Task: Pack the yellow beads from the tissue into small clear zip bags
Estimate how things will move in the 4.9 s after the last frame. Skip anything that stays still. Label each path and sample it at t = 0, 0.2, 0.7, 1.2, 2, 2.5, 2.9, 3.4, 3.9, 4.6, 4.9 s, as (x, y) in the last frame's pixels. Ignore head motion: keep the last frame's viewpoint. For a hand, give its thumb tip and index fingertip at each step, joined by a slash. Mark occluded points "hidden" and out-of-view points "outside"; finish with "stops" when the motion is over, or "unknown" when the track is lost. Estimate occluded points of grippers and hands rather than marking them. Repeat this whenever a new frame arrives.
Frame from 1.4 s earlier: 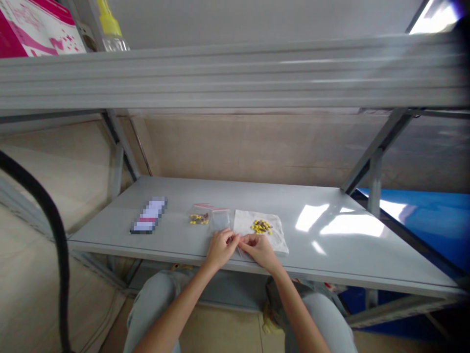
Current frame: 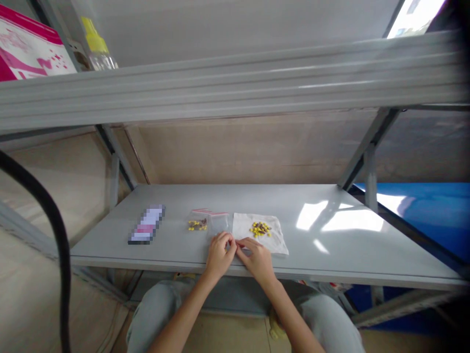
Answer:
small clear zip bag with red seal: (237, 248) (239, 248) (239, 247) (235, 246) (240, 252) (240, 261) (239, 253) (232, 249) (251, 233) (277, 228) (279, 231)
left hand: (235, 240)/(236, 248) (236, 242)/(237, 247) (234, 244)/(235, 251) (232, 241)/(234, 249) (238, 254)/(241, 256) (244, 268)/(250, 238) (238, 254)/(243, 243) (238, 248)/(236, 244) (260, 223)/(258, 222) (262, 224)/(256, 208) (266, 229)/(262, 216)
right hand: (237, 246)/(233, 245) (238, 244)/(235, 244) (242, 242)/(239, 242) (240, 244)/(231, 241) (238, 249)/(232, 255) (236, 251)/(239, 257) (240, 258)/(237, 261) (241, 249)/(237, 254) (266, 230)/(248, 234) (290, 225)/(285, 219) (285, 227)/(281, 224)

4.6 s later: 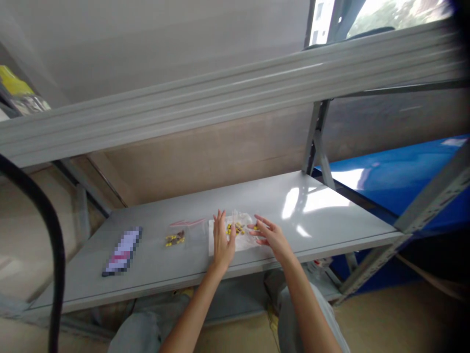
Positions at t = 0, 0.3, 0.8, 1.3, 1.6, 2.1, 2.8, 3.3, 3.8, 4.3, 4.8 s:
left hand: (231, 227)/(225, 213) (238, 231)/(235, 218) (240, 234)/(238, 220) (241, 233)/(237, 221) (243, 236)/(237, 220) (239, 235)/(238, 222) (240, 236)/(238, 224) (240, 236)/(239, 224) (240, 236)/(240, 225) (240, 237)/(239, 225) (234, 233)/(226, 214)
right hand: (256, 222)/(254, 217) (253, 225)/(252, 222) (252, 224)/(251, 223) (249, 224)/(250, 222) (253, 223)/(252, 221) (249, 223)/(249, 222) (252, 222)/(251, 220) (250, 223)/(249, 222) (247, 226)/(247, 224) (251, 224)/(249, 220) (253, 220)/(248, 224)

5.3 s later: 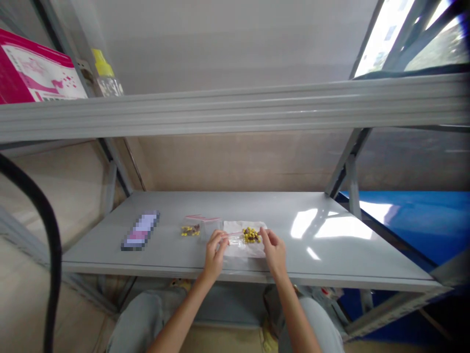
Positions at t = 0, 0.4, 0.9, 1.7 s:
small clear zip bag with red seal: (242, 245) (229, 249) stops
right hand: (262, 230)/(257, 237) (235, 244)/(235, 253) (237, 239)/(234, 243) (236, 239)/(236, 246)

